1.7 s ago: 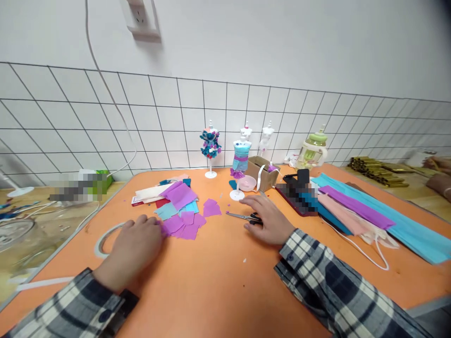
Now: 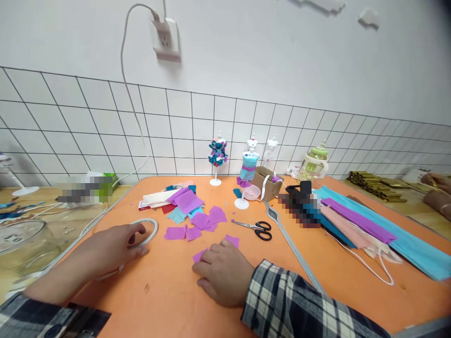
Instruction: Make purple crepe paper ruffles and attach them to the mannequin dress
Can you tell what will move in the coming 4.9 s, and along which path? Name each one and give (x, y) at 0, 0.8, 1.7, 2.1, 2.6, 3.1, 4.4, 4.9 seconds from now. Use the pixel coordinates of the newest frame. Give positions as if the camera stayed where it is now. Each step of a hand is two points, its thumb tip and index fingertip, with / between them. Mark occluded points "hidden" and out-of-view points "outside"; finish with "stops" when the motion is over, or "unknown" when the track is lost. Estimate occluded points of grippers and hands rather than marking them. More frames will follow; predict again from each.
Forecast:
purple crepe paper piece: (201, 255) (220, 261) (215, 263) (219, 254) (213, 265) stops
purple crepe paper piece: (175, 233) (175, 233) (185, 239) (192, 260) (209, 262) hidden hidden hidden
purple crepe paper piece: (193, 234) (193, 234) (196, 238) (204, 242) (210, 242) stops
right hand: (200, 282)/(201, 268) (224, 257)/(222, 258) (220, 271)/(220, 272) (224, 264)/(223, 262) (219, 262)/(218, 260) (216, 275)/(217, 275) (218, 275)/(218, 278) (217, 277)/(219, 279)

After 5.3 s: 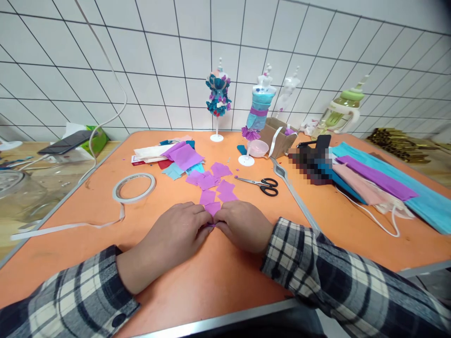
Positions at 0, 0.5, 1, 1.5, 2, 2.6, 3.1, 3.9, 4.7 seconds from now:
purple crepe paper piece: (213, 213) (213, 214) (213, 216) (214, 218) (214, 222) (212, 221) (214, 223) (210, 228) (216, 224)
purple crepe paper piece: (208, 197) (208, 197) (208, 197) (208, 197) (208, 197) (208, 197) (208, 197) (213, 208) (216, 208)
left hand: (209, 227)/(209, 230) (209, 224)/(211, 227) (208, 223)/(209, 225) (208, 223)/(210, 227) (209, 223)/(211, 226) (210, 223)/(210, 224) (207, 219)/(208, 217) (206, 213)/(210, 217) (214, 226)/(214, 228)

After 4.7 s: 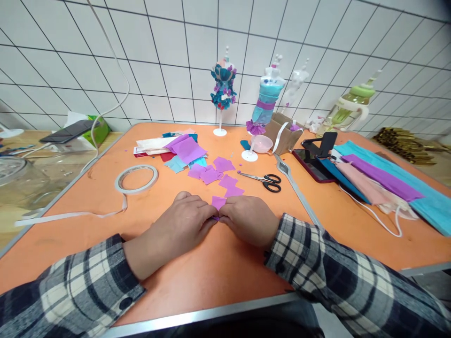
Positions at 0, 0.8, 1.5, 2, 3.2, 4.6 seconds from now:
purple crepe paper piece: (218, 218) (222, 219) (217, 215) (217, 214) (217, 207) (218, 209)
right hand: (221, 217)/(226, 220) (230, 206)/(227, 211) (220, 214)/(220, 214) (221, 215)/(222, 216) (222, 212)/(221, 210) (221, 213)/(223, 212)

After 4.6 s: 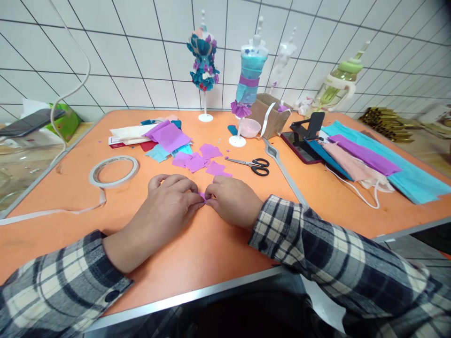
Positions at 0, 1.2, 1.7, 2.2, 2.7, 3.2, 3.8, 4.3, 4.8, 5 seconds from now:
black-handled scissors: (252, 165) (252, 165) (252, 165) (252, 165) (249, 166) (249, 168) (230, 181) (209, 201) (210, 203) (212, 204)
purple crepe paper piece: (204, 197) (206, 202) (201, 201) (193, 195) (189, 184) (189, 185) (173, 165) (186, 178) (189, 182) (189, 182)
left hand: (202, 201)/(203, 204) (201, 202)/(202, 206) (201, 203)/(203, 199) (188, 194)/(194, 199) (190, 186)/(192, 194) (190, 185)/(193, 193) (173, 169)/(180, 174) (184, 182)/(190, 185) (185, 185)/(193, 192) (186, 187)/(194, 194)
right hand: (207, 200)/(210, 200) (208, 201)/(210, 202) (205, 200)/(209, 201) (219, 180)/(218, 175) (261, 154)/(257, 157) (260, 171)/(258, 168) (226, 193)/(227, 174) (207, 224)/(208, 196) (207, 224)/(208, 201) (207, 225)/(212, 207)

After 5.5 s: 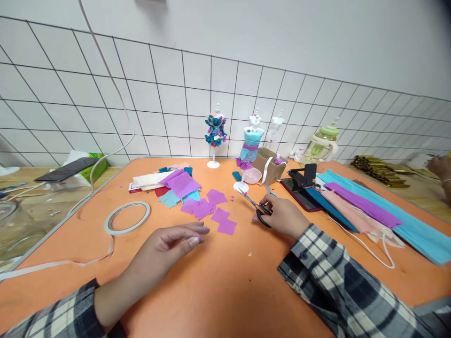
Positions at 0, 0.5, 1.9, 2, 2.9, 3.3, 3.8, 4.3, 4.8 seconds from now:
purple crepe paper piece: (199, 238) (204, 254) (212, 255) (214, 257) (209, 252) (207, 248) (205, 235) (208, 236) (209, 244)
left hand: (199, 239)/(202, 244) (204, 254)/(203, 263) (209, 254)/(215, 258) (209, 254)/(215, 259) (206, 251)/(209, 258) (206, 248)/(207, 254) (206, 239)/(207, 243) (209, 240)/(211, 245) (207, 248)/(214, 251)
right hand: (252, 219)/(260, 210) (253, 211)/(253, 202) (222, 260)/(219, 263) (220, 262)/(218, 264) (266, 206)/(266, 208) (263, 205)/(264, 206) (264, 194)/(259, 196) (210, 244)/(216, 227) (207, 246)/(214, 244)

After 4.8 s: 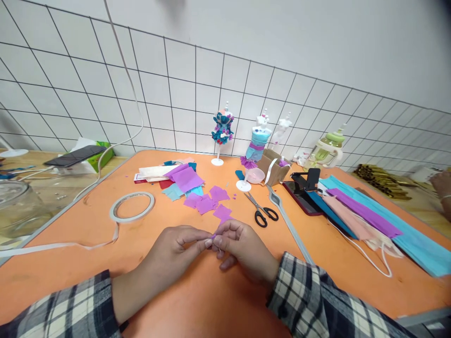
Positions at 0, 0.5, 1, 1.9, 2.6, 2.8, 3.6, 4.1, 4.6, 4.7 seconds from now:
purple crepe paper piece: (213, 238) (213, 239) (208, 233) (211, 259) (203, 248) (209, 239) (202, 262) (208, 240) (212, 256) (213, 257)
small white tape strip: (214, 240) (215, 243) (212, 239) (214, 262) (208, 250) (210, 241) (209, 240) (208, 240) (213, 255) (213, 256)
left hand: (210, 241)/(216, 245) (210, 240)/(215, 245) (206, 235)/(209, 242) (209, 259)/(209, 271) (206, 250)/(208, 260) (208, 239)/(209, 251) (203, 263)/(201, 278) (204, 242)/(208, 249) (213, 258)/(210, 276) (212, 262)/(212, 281)
right hand: (211, 239)/(217, 238) (212, 239)/(220, 237) (211, 248)/(217, 242) (212, 266)/(218, 263) (212, 258)/(209, 260) (210, 247)/(210, 249) (211, 261)/(210, 264) (215, 241)/(210, 240) (210, 258)/(209, 248) (213, 258)/(210, 251)

